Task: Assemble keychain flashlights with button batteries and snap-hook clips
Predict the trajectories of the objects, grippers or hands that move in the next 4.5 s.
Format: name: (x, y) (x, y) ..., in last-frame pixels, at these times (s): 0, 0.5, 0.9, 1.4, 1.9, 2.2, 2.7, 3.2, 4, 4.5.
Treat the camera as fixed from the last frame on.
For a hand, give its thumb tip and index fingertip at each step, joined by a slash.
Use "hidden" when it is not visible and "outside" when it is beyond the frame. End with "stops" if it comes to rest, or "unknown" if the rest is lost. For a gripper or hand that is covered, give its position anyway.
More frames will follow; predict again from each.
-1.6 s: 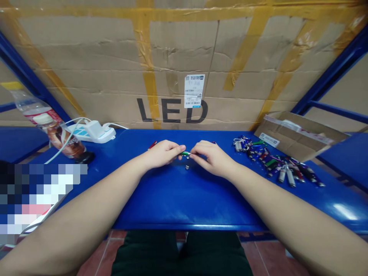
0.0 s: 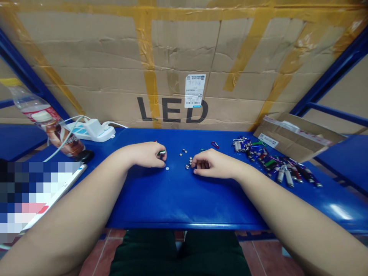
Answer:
green flashlight barrel: (162, 154) (172, 153) (178, 147) (175, 148) (154, 140) (152, 141) (147, 136) (148, 139) (152, 142) (152, 142)
silver button battery: (167, 168) (178, 161) (185, 156) stops
left hand: (164, 162)/(164, 161) (178, 161)/(174, 158) (181, 151)/(181, 149) (179, 151)/(180, 151) (159, 145)/(155, 143) (154, 146)/(151, 145) (148, 140)/(151, 136) (156, 144)/(153, 139) stops
right hand: (195, 173)/(192, 171) (194, 166)/(192, 166) (189, 152)/(183, 148) (189, 154)/(183, 152) (196, 169)/(193, 167) (196, 168)/(192, 167) (207, 152)/(207, 153) (219, 146)/(219, 147) (202, 152)/(199, 148) (205, 151)/(201, 151)

